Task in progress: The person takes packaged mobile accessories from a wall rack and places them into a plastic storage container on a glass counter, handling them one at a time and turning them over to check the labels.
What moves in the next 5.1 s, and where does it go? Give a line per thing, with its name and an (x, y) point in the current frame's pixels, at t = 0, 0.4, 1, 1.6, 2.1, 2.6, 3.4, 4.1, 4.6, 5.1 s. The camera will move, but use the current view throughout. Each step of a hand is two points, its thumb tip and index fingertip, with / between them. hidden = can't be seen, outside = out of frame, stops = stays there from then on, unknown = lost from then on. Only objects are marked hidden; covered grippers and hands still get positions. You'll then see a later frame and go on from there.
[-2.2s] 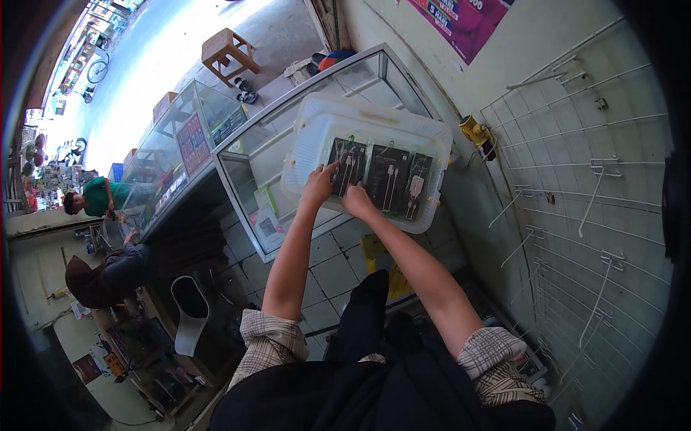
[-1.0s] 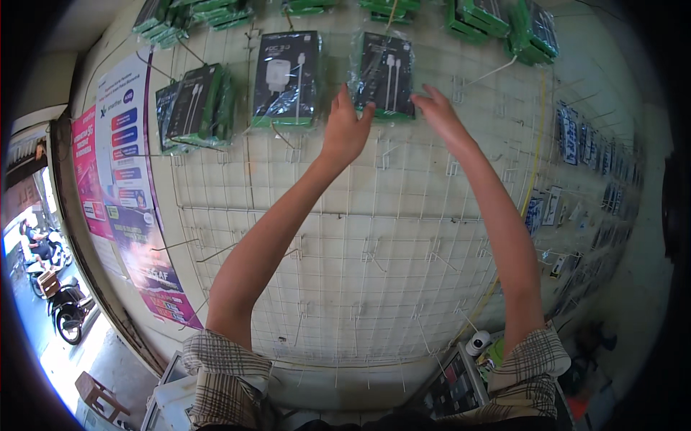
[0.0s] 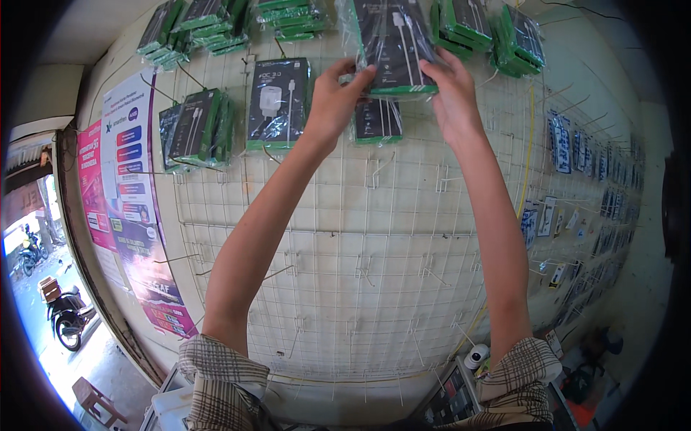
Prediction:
black and green cable box: (393, 43) (302, 214) (184, 367) (206, 429) outside (191, 424) stops
black and green cable box: (378, 116) (378, 116) (378, 116) (378, 116) (378, 116) (378, 116) (378, 116) (379, 93) (390, 56) (238, 290)
left hand: (373, 67)/(366, 66) (245, 162)/(227, 117) (178, 374)/(169, 368) outside outside (202, 422)/(190, 411) (333, 199)/(328, 174) (362, 115)/(365, 120) (342, 85)/(330, 79) (235, 288)/(191, 237)
right hand: (420, 64)/(429, 52) (347, 239)/(358, 200) (202, 368)/(202, 349) outside/(209, 422) outside (217, 419)/(211, 414) (431, 176)/(424, 158) (402, 106)/(393, 115) (419, 88)/(407, 93) (299, 316)/(294, 299)

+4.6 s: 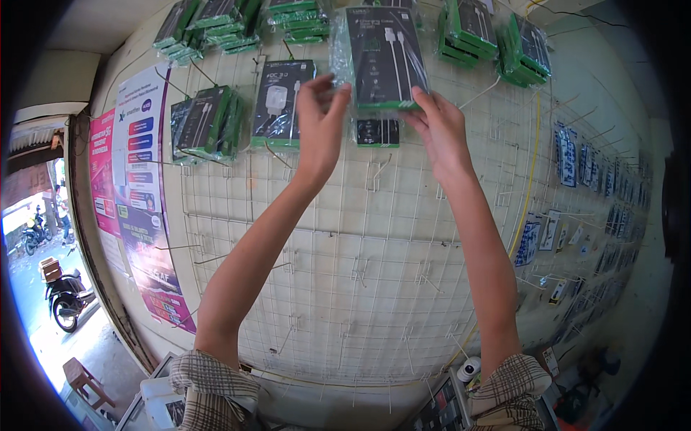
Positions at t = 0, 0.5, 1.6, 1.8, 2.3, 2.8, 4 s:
black and green cable box: (385, 58) (233, 275) (183, 416) (185, 417) (167, 407) stops
black and green cable box: (377, 129) (377, 129) (377, 129) (377, 129) (377, 129) (377, 129) (382, 94)
left hand: (340, 86)/(331, 81) (225, 274)/(189, 223) outside/(176, 416) outside/(180, 419) (173, 397)/(161, 382) (252, 252)/(252, 225) (363, 103)/(367, 111)
right hand: (416, 92)/(406, 96) (286, 309)/(284, 293) outside/(193, 418) outside/(195, 422) (194, 403)/(188, 397) (319, 248)/(308, 235) (406, 98)/(400, 110)

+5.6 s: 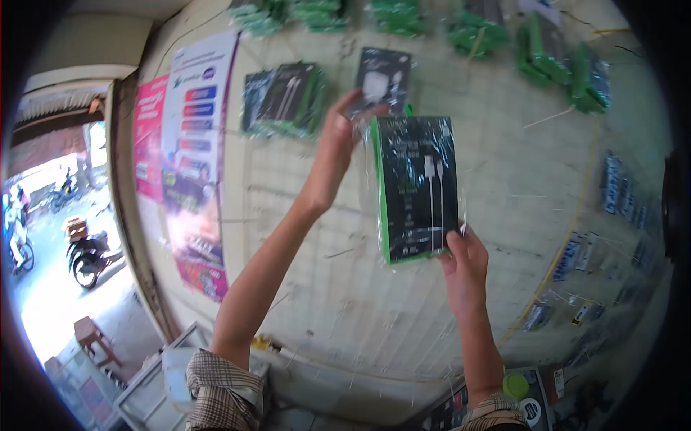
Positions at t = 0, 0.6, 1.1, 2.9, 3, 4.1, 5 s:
black and green cable box: (417, 189) (230, 353) (220, 377) hidden hidden (221, 382) (221, 382)
black and green charger box: (381, 82) hidden hidden (382, 84) (385, 82) (206, 283) (213, 344)
left hand: (345, 120)/(363, 95) (228, 360)/(214, 354) (223, 393)/(205, 376) (360, 112)/(349, 100) (360, 108)/(349, 97) (193, 256)/(168, 216) (215, 352)/(206, 341)
right hand: (450, 233)/(444, 218) (256, 364)/(261, 350) (235, 391)/(233, 376) (391, 115)/(406, 105) (395, 110)/(411, 100) (247, 319)/(269, 288) (228, 348)/(218, 336)

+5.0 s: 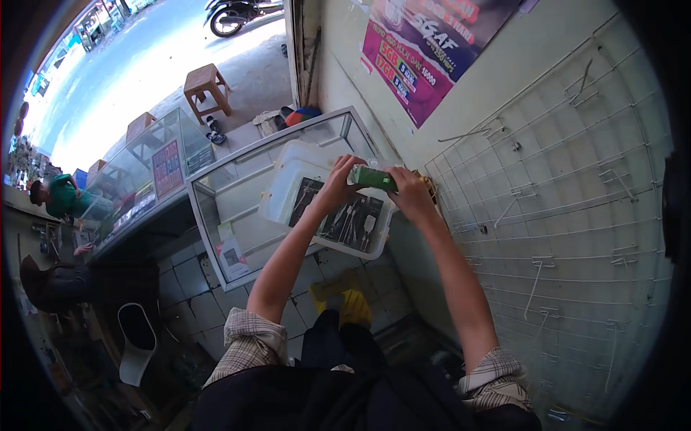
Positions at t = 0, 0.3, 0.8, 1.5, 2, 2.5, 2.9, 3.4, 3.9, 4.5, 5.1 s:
black and green charger box: (374, 179) (370, 187) (363, 191) (375, 189) stops
black and green charger box: hidden hidden hidden hidden hidden hidden hidden hidden (443, 247) (345, 172) (339, 172)
left hand: (367, 186)/(365, 167) (362, 193)/(363, 176) (361, 202)/(351, 180) (553, 212)/(575, 174) unknown
right hand: (388, 192)/(388, 172) (381, 198)/(381, 183) (375, 199)/(376, 190) (581, 276)/(599, 256) unknown

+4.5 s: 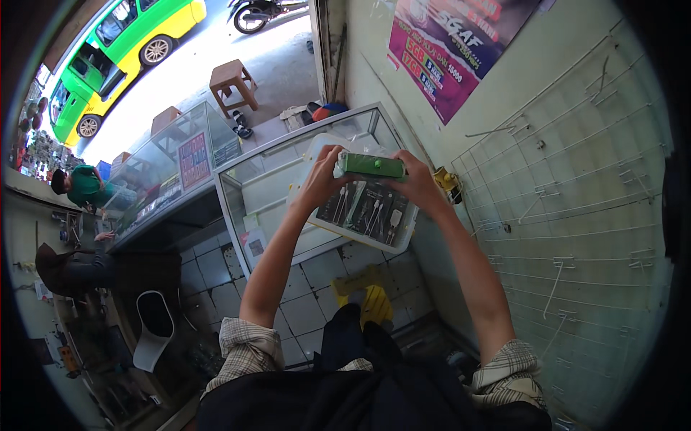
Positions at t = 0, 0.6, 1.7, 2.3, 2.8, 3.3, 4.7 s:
left hand: (353, 177)/(348, 151) (354, 175)/(353, 159) (439, 198)/(441, 155) unknown
right hand: (386, 182)/(392, 158) (379, 179)/(381, 164) (478, 219)/(478, 199) unknown

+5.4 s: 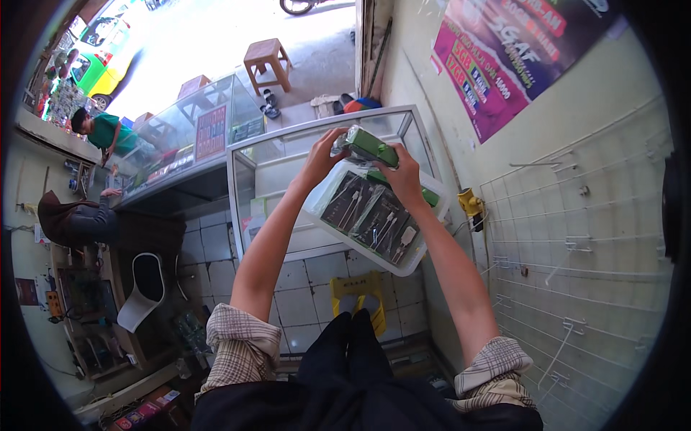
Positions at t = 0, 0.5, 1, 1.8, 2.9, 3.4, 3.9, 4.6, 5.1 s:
black and green charger box: (370, 147) (358, 157) (357, 163) stops
black and green cable box: hidden hidden hidden hidden hidden hidden hidden (402, 210) (399, 229)
left hand: (349, 153)/(349, 129) (346, 166)/(340, 149) (348, 169)/(349, 148) (479, 139)/(492, 57) unknown
right hand: (377, 163)/(388, 148) (367, 169)/(373, 155) (365, 177)/(370, 167) (518, 166)/(549, 120) unknown

